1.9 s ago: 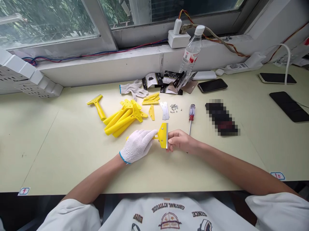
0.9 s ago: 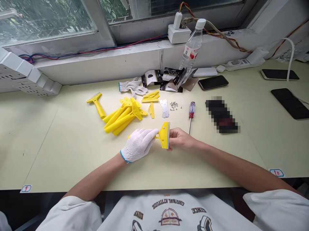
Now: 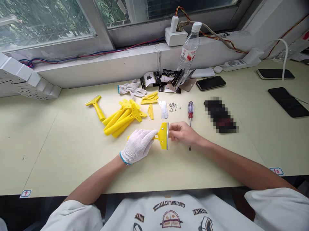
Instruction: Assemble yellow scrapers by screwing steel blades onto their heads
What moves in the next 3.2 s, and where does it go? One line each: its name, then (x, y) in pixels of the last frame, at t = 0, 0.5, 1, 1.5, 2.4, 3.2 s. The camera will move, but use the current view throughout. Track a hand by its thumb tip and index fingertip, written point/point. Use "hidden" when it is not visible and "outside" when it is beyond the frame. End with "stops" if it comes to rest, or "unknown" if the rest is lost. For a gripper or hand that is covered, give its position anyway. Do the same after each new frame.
left hand: (151, 140)/(158, 131) (150, 137)/(158, 134) (147, 138)/(160, 135) (149, 139)/(160, 137) stops
right hand: (167, 134)/(167, 136) (181, 116)/(183, 119) (181, 117)/(179, 115) (186, 113)/(187, 106) (192, 111)/(194, 110) (192, 112)/(194, 111)

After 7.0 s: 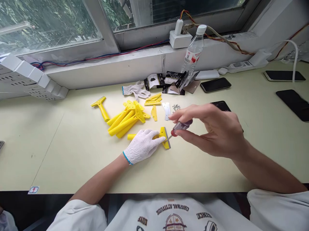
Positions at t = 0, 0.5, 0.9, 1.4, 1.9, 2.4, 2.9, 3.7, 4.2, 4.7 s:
red and purple screwdriver: (176, 131) (176, 131) (179, 134) (182, 138) (179, 133) (178, 133) (174, 135) (172, 136) (171, 137) (171, 138)
right hand: (179, 136)/(180, 126) (174, 137)/(173, 125) (182, 138)/(179, 133) (190, 143)/(177, 138) (186, 137)/(179, 119) (178, 133)/(172, 123) (178, 138)/(168, 127) (184, 139)/(170, 127) (180, 140)/(167, 131) (178, 143)/(169, 134)

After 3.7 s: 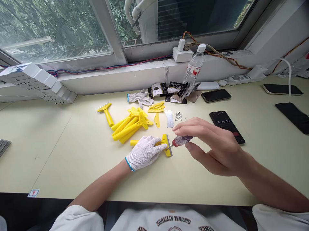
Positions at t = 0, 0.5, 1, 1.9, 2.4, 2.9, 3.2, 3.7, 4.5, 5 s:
red and purple screwdriver: (176, 142) (175, 144) (175, 145) (177, 142) (176, 141) (145, 189) (142, 207) (165, 134) (176, 120) (187, 121)
right hand: (187, 146)/(175, 135) (183, 147)/(172, 138) (181, 150)/(173, 141) (182, 142)/(174, 129) (187, 141)/(174, 134) (163, 177)/(148, 168) (153, 190)/(158, 193) (164, 146)/(163, 147) (168, 132)/(170, 129) (192, 131)/(190, 128)

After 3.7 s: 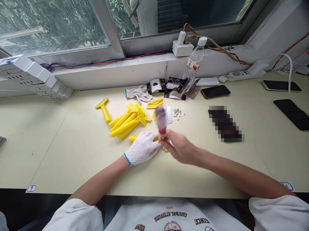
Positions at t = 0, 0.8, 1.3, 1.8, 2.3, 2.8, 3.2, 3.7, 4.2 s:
red and purple screwdriver: (163, 130) (173, 116) (185, 117) (194, 115) (197, 121) stops
steel blade: (168, 140) (167, 140) (167, 140) (167, 140) (172, 131) (167, 130) (170, 137) (173, 139) (167, 113)
left hand: (157, 145)/(162, 142) (155, 143)/(162, 134) (155, 142)/(161, 135) (151, 139)/(159, 135) (151, 137)/(156, 133) (152, 139)/(157, 135) (151, 139)/(156, 135) (151, 139)/(157, 135) (154, 141)/(159, 137)
right hand: (162, 142)/(161, 143) (166, 128)/(168, 125) (190, 127)/(188, 125) (195, 123)/(197, 120) (182, 139)/(171, 132) (173, 138)/(166, 127) (171, 147)/(168, 133) (173, 144)/(170, 133) (168, 107)/(167, 102)

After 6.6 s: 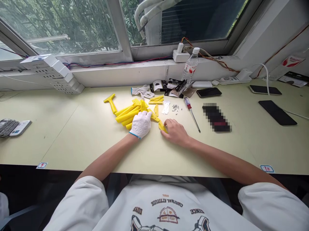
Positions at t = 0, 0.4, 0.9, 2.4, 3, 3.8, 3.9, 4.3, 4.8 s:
yellow clamp plate: (162, 127) (165, 124) (168, 122) (158, 113) (157, 119) (157, 118) (158, 118) (157, 117) hidden
left hand: (149, 118)/(150, 114) (151, 119)/(153, 114) (165, 129)/(165, 128) (149, 121)/(150, 116) (151, 122)/(153, 118) stops
right hand: (162, 130)/(165, 127) (169, 126)/(171, 130) (172, 122)/(178, 127) (160, 109)/(158, 113) (158, 127)/(160, 129) (158, 126)/(160, 126) (159, 126)/(161, 126) (158, 123)/(159, 122) (157, 122)/(158, 122)

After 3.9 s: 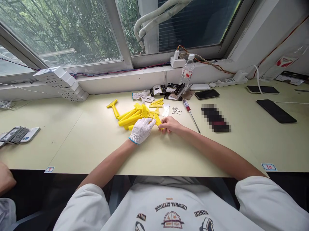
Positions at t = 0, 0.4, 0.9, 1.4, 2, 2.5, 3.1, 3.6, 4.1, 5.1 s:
yellow scraper handle: (150, 123) (149, 122) (149, 125) (151, 124) (143, 114) hidden hidden hidden hidden hidden
red and purple screwdriver: (190, 112) (190, 112) (190, 112) (190, 112) (190, 112) (190, 112) (189, 113) (197, 108) (193, 112) (172, 115)
assembled yellow scraper: (114, 108) (114, 108) (114, 108) (114, 108) (114, 108) (114, 108) (105, 102) (162, 129) (164, 132) (166, 139)
left hand: (150, 124)/(154, 121) (150, 124)/(154, 121) (151, 125)/(155, 122) (151, 125)/(156, 124) (142, 117)/(147, 114) (133, 109)/(135, 107) (112, 104)/(108, 105) (158, 130)/(159, 129) (160, 133)/(162, 130) (172, 133)/(168, 133)
right hand: (159, 128)/(161, 128) (158, 125)/(160, 124) (157, 124)/(159, 124) (178, 107)/(176, 106) (170, 131)/(166, 131) (169, 130)/(165, 130) (188, 117)/(194, 120) (183, 114)/(186, 115) (179, 119)/(181, 119) (171, 128)/(168, 125)

